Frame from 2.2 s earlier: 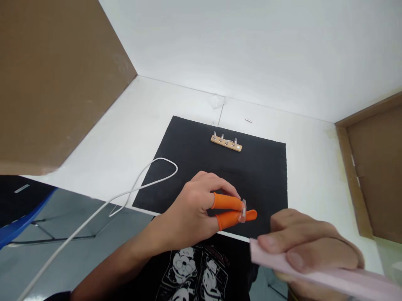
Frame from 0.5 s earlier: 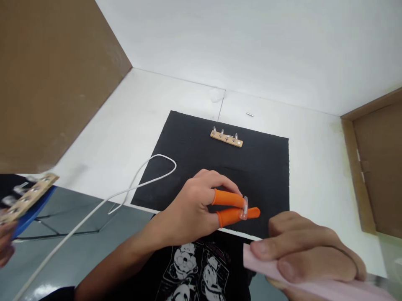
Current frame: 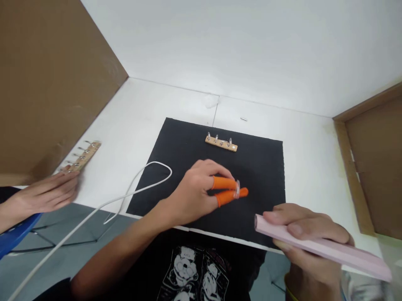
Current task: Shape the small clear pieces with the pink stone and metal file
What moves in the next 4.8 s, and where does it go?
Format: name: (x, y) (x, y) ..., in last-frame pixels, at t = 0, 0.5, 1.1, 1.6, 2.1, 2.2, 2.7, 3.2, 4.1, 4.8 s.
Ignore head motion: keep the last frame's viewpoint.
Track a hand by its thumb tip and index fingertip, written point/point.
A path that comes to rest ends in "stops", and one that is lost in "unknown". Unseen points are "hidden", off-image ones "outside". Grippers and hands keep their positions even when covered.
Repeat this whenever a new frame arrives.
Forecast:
pink stone bar: (322, 247) (301, 226) (288, 215) (286, 216) (290, 219) (293, 220) (290, 218) (306, 207) (244, 127) (238, 130)
wooden holder strip with pegs: (221, 144) (221, 144) (221, 144) (221, 144) (221, 144) (221, 144) (221, 144) (221, 146) (221, 146) (222, 154)
clear nail tip on peg: (237, 189) (243, 145) (237, 145) (236, 144) (236, 144) (236, 144) (236, 144) (236, 147) (234, 142) (237, 154)
left hand: (236, 189)/(236, 187) (239, 146)/(239, 149) (235, 146)/(233, 148) (235, 146)/(233, 148) (238, 156)/(237, 124) (237, 146)/(230, 117) (207, 147)/(207, 137) (204, 144)/(206, 141) (202, 150)/(205, 146) (200, 152)/(205, 151)
right hand: (268, 235)/(283, 236) (267, 222)/(282, 219) (258, 213)/(270, 209) (257, 215)/(268, 210) (260, 216)/(271, 213) (261, 215)/(273, 212) (259, 216)/(269, 211) (275, 201)/(277, 194) (239, 123)/(241, 113) (235, 157)/(234, 153)

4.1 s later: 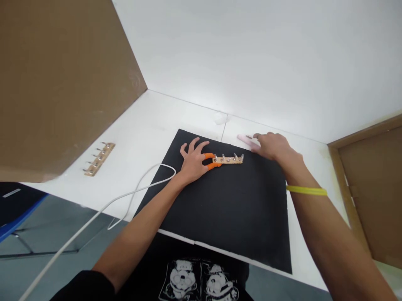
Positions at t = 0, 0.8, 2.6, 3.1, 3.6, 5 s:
wooden holder strip with pegs: (100, 159) (100, 159) (100, 159) (100, 159) (100, 159) (162, 225)
clear nail tip on peg: (242, 157) (243, 168) hidden hidden hidden hidden
left hand: (210, 161)/(213, 158) (208, 164)/(213, 163) (215, 177)/(218, 173) (79, 192)/(52, 187) (99, 175)/(85, 176) (138, 253)/(142, 245)
right hand: (245, 140)/(247, 131) (241, 172)/(240, 168) unknown

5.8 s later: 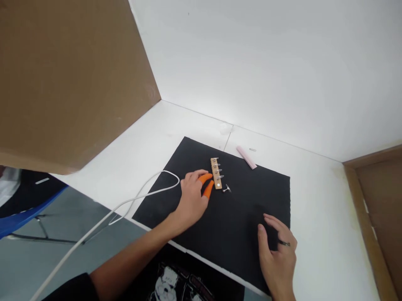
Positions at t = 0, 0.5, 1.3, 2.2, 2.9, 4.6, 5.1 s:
clear nail tip on peg: (227, 189) (227, 189) (227, 189) (227, 189) (230, 185) (211, 183) (207, 182)
left hand: (208, 184)/(213, 178) (206, 170)/(209, 164) (213, 171)/(222, 160) (205, 180)/(206, 178) (223, 188)/(224, 191) (214, 188)/(211, 186) (209, 186)/(208, 186)
right hand: (262, 227)/(264, 220) (234, 199)/(240, 195) (241, 205)/(249, 201) (248, 205)/(253, 202) (251, 159)/(258, 153) (248, 157)/(251, 153) unknown

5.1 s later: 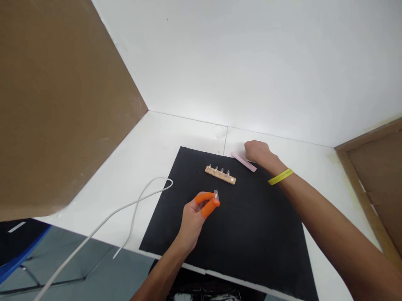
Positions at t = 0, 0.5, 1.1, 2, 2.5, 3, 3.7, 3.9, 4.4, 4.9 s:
clear nail tip on peg: (216, 196) (217, 193) (223, 196) (256, 224) (263, 239) (266, 250) (265, 244) (267, 244) (264, 239) (264, 240)
small flat metal file: hidden hidden hidden (291, 232) outside outside outside (320, 264) outside (308, 279)
left hand: (220, 200)/(217, 198) (222, 198)/(218, 195) (226, 199)/(221, 197) (262, 227)/(253, 220) (264, 244)/(255, 237) (271, 259)/(256, 247) (268, 252)/(257, 242) (270, 250)/(259, 242) (267, 245)/(258, 238) (267, 246)/(258, 239)

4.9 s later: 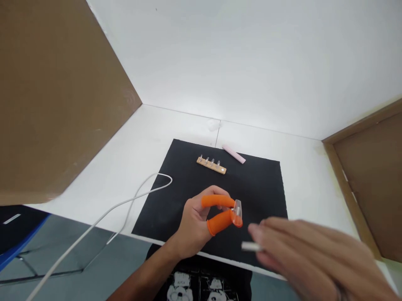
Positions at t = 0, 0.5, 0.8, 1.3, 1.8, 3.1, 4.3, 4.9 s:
clear nail tip on peg: (237, 210) (239, 217) stops
small flat metal file: (261, 225) (275, 198) (254, 239) (266, 210) (264, 224) (247, 252) (255, 239) (269, 211)
left hand: (241, 217)/(235, 213) (242, 223)/(235, 218) (241, 222)/(235, 218) (240, 224)/(234, 219) stops

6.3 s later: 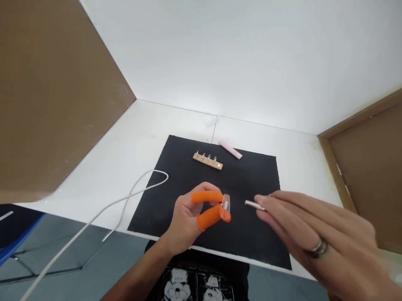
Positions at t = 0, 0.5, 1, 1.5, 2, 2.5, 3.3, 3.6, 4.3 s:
clear nail tip on peg: (226, 203) (223, 205) (228, 205) (228, 205) (228, 207) (230, 210) (230, 209) (230, 209) (232, 211)
small flat metal file: (254, 205) (245, 211) (244, 218) (244, 227) (250, 221) (263, 199) (255, 210) (245, 228) (266, 203)
left hand: (229, 211)/(227, 208) (228, 214)/(225, 211) (231, 213)/(228, 210) (231, 213)/(228, 211) (232, 216)/(229, 214) (234, 218)/(231, 216) stops
right hand: (264, 212)/(259, 208) (258, 214)/(255, 211) (260, 217)/(256, 214) (269, 228)/(256, 219) (267, 223)/(258, 220) (269, 206)/(269, 207) (265, 214)/(261, 215) (264, 223)/(255, 221) (272, 210)/(273, 207)

